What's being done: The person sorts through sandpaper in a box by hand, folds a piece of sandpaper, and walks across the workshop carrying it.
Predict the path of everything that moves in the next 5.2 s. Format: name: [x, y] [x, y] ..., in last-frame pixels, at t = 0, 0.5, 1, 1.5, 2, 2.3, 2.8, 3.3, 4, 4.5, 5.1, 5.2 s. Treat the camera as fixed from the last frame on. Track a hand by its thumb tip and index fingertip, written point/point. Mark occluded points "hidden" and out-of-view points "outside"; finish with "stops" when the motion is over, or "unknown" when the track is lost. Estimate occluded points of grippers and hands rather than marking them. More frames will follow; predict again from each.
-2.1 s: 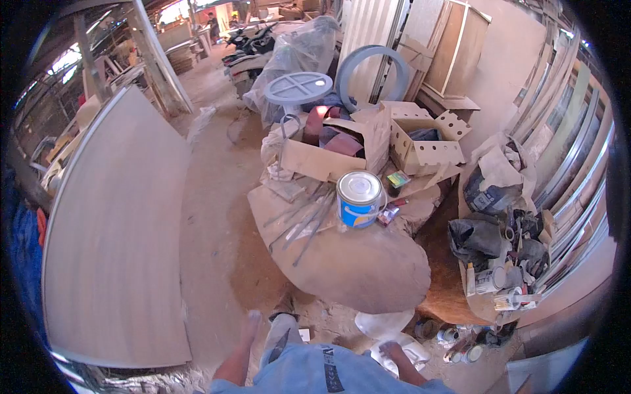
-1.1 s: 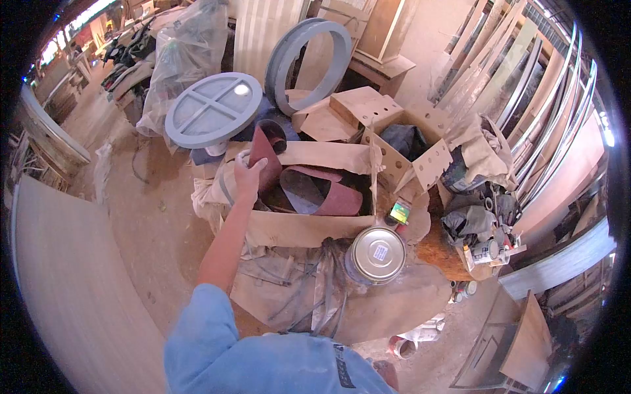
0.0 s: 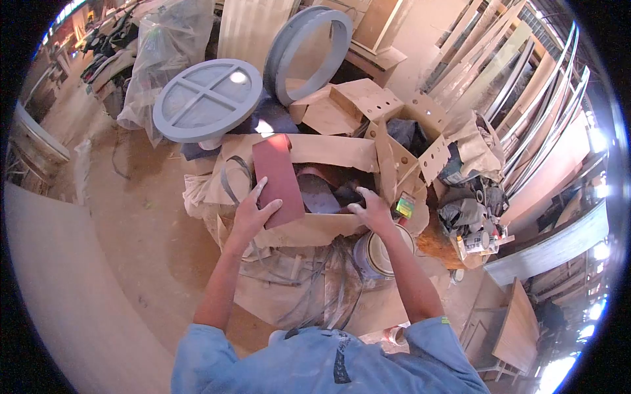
long curled red sandpaper strip: [277, 181] [264, 153] stops
red sandpaper roll: hidden hidden hidden [340, 203] [362, 193] [347, 192] [362, 199] [374, 197] [388, 199] [389, 199] [382, 198] [376, 197]
bent red sandpaper piece with gray backing: [319, 192] [319, 192] [311, 199] [304, 183] [336, 172] [332, 177] [327, 184] [322, 178] [311, 176] [308, 177] [318, 187] [318, 187]
left hand: [279, 204]/[266, 181] [323, 197]/[325, 182] [306, 189]/[300, 189] [288, 170]/[281, 171] [334, 205]/[334, 180] [345, 212]/[335, 182] [321, 193]/[322, 189] [305, 178]/[312, 177] [294, 160]/[300, 159] [292, 158]/[295, 157] [323, 174]/[322, 153] [353, 195]/[355, 166]
right hand: [353, 200]/[360, 184] [308, 211]/[306, 195] [368, 188]/[365, 179] [355, 205]/[355, 192] [367, 177]/[372, 170] [360, 191]/[362, 181] [389, 198]/[380, 189] [404, 197]/[392, 188] [416, 204]/[408, 195] [418, 203]/[409, 194] [411, 197]/[403, 186] [405, 192]/[396, 182]

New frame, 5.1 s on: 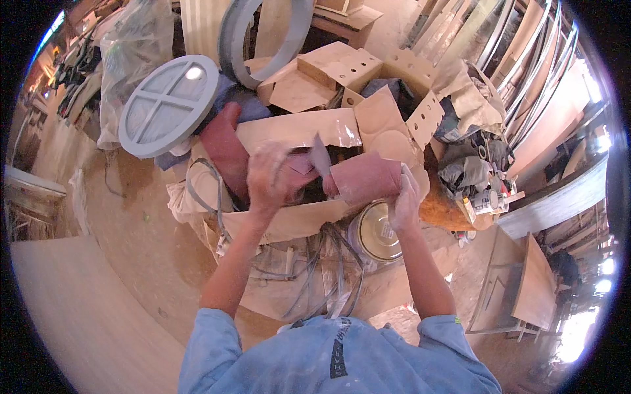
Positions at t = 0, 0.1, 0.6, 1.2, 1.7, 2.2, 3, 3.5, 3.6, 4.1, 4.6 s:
red sandpaper roll: [365, 178] [357, 179] [322, 166] [313, 165] [307, 168] [326, 184] [305, 233] [296, 238] [291, 239] [260, 218] [263, 200]
left hand: [289, 164]/[282, 141] [325, 185]/[320, 150] [301, 178]/[303, 162] [304, 193]/[294, 156] [307, 201]/[290, 158] [325, 225]/[295, 168] [285, 257]/[319, 245] [277, 262]/[310, 249] [268, 261]/[303, 250] [231, 231]/[256, 228] [238, 211]/[255, 201]
right hand: [399, 173]/[388, 161] [391, 168]/[378, 158] [348, 179]/[365, 142] [327, 203]/[352, 149] [320, 201]/[336, 148] [371, 187]/[367, 167] [405, 231]/[386, 221] [392, 233]/[373, 228] [385, 236]/[365, 232] [326, 278]/[320, 274] [315, 249]/[316, 246]

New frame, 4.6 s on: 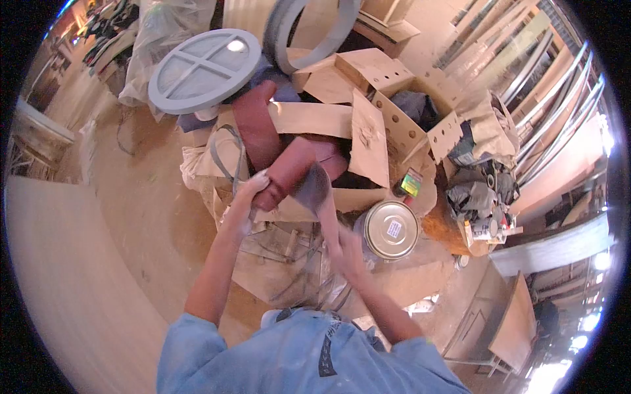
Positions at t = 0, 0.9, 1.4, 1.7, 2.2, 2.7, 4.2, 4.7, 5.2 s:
long curled red sandpaper strip: [256, 125] [256, 125] [256, 125] [256, 125] [256, 125] [256, 125] [256, 125] [256, 125] [298, 128]
red sandpaper roll: [286, 172] [314, 140] [308, 141] [300, 148] [293, 148] [294, 149] [281, 147] hidden hidden
bent red sandpaper piece with gray backing: [330, 160] [330, 160] [327, 147] [343, 136] [362, 141] [361, 134] [325, 123] hidden hidden
left hand: [261, 177]/[277, 173] [295, 155]/[299, 130] [291, 155]/[294, 131] [288, 162]/[291, 140] [284, 160]/[283, 148] [286, 162]/[284, 150] [266, 159]/[275, 146] [281, 146]/[282, 130] [292, 137]/[279, 130]
right hand: [326, 229]/[326, 229] [373, 177]/[364, 169] [383, 149]/[387, 147] [390, 130]/[389, 129] [396, 129]/[389, 125] [376, 106]/[370, 104] [321, 83]/[316, 80] [327, 145]/[322, 139] [309, 119]/[321, 111]

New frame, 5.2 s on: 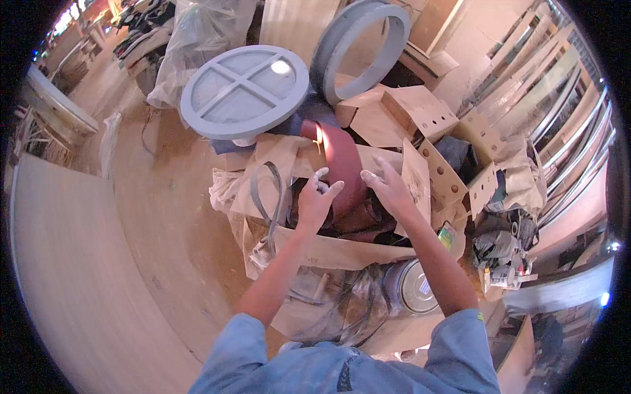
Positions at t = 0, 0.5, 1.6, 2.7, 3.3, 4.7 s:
long curled red sandpaper strip: [341, 169] [376, 209] [438, 211] [397, 218] [385, 239] hidden
small square sandpaper sheet: hidden hidden hidden [305, 217] [347, 274] [345, 214]
left hand: [341, 186]/[326, 175] [375, 246]/[379, 235] [288, 212]/[293, 205] [271, 197]/[271, 188] [309, 248]/[313, 239] [396, 252]/[403, 238]
right hand: [364, 173]/[373, 162] [378, 169]/[373, 158] [478, 199]/[480, 171] [437, 219]/[430, 195] [410, 294]/[407, 277] [363, 204]/[356, 200]

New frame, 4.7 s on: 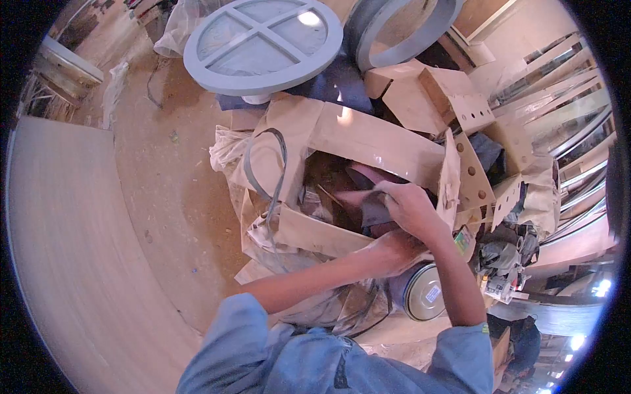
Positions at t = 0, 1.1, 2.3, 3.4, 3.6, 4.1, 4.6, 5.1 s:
small square sandpaper sheet: [367, 205] [385, 212] [370, 214] [385, 233] [374, 231] [409, 242] [423, 235] [424, 231]
gray-backed sandpaper roll: hidden hidden hidden hidden hidden hidden [376, 201] [355, 174]
left hand: [411, 253]/[422, 239] [340, 206]/[344, 204] [355, 138]/[357, 128] [386, 181]/[376, 160] [408, 195]/[405, 166] [385, 204]/[386, 195] [364, 218]/[373, 216] [361, 195]/[351, 183]
right hand: [391, 198]/[382, 190] [408, 212]/[410, 202] [392, 211]/[388, 207] [412, 241]/[409, 229] [402, 239]/[397, 225] [440, 245]/[431, 235] [451, 243]/[439, 237] [456, 238]/[443, 232]

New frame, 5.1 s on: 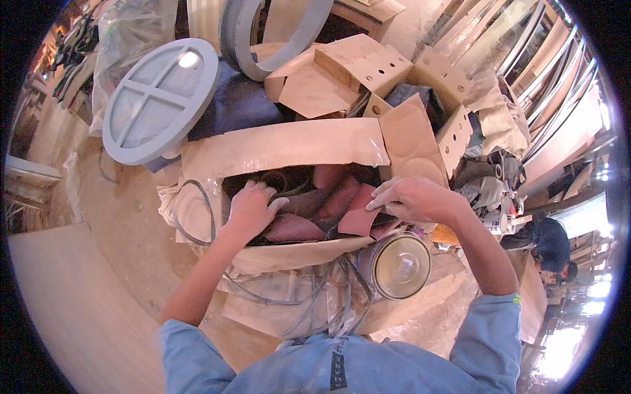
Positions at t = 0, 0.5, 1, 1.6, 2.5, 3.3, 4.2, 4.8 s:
small square sandpaper sheet: [359, 213] [355, 213] [353, 216] [301, 213] stops
gray-backed sandpaper roll: [271, 185] [268, 203] [259, 205] [178, 217] [220, 280] [247, 302] [320, 315] [283, 309]
left hand: [283, 203]/[271, 195] [279, 220]/[267, 217] [268, 211]/[255, 212] [153, 247]/[164, 222] [182, 302]/[197, 280] [212, 307]/[224, 291] [291, 335]/[288, 321] [265, 314]/[279, 293]
right hand: [389, 209]/[374, 207] [388, 210]/[373, 208] [380, 206]/[366, 204] [323, 231]/[304, 201] [289, 311]/[283, 284] [323, 341]/[317, 328] [343, 328]/[331, 295] [297, 331]/[290, 292]

